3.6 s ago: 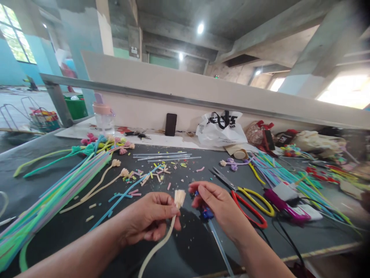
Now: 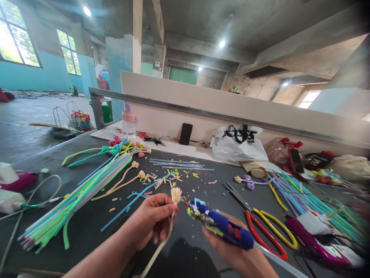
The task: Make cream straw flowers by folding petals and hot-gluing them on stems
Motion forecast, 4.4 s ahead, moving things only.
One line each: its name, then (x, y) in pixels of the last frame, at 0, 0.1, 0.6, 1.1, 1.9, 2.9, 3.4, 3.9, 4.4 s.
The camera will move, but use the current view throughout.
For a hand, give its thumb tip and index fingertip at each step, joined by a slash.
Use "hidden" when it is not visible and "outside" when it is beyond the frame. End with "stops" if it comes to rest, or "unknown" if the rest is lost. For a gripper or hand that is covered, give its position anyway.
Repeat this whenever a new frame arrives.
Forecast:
cream straw flower with stem: (171, 225) (170, 227) (173, 242) (176, 249) (174, 251) (167, 224) stops
blue hot glue gun: (225, 220) (226, 219) (214, 213) (210, 215) (208, 215) (205, 220) stops
left hand: (177, 204)/(172, 213) (176, 204)/(172, 213) (182, 225)/(178, 229) (186, 233)/(184, 237) (187, 236)/(184, 239) (172, 199)/(170, 210) (171, 199)/(170, 210) (172, 199)/(170, 211) (174, 202)/(172, 213)

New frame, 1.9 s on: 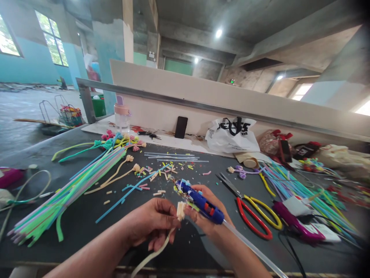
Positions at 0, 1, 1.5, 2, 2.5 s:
cream straw flower with stem: (168, 236) (162, 212) stops
blue hot glue gun: (201, 202) (198, 207) stops
left hand: (180, 222)/(178, 225) (166, 189)/(164, 200) (166, 189)/(164, 200) (166, 190)/(165, 200) (168, 192)/(166, 202)
right hand: (187, 208)/(187, 201) (183, 213)/(188, 210) (184, 215)/(192, 204) (182, 214)/(190, 207) (184, 214)/(193, 220)

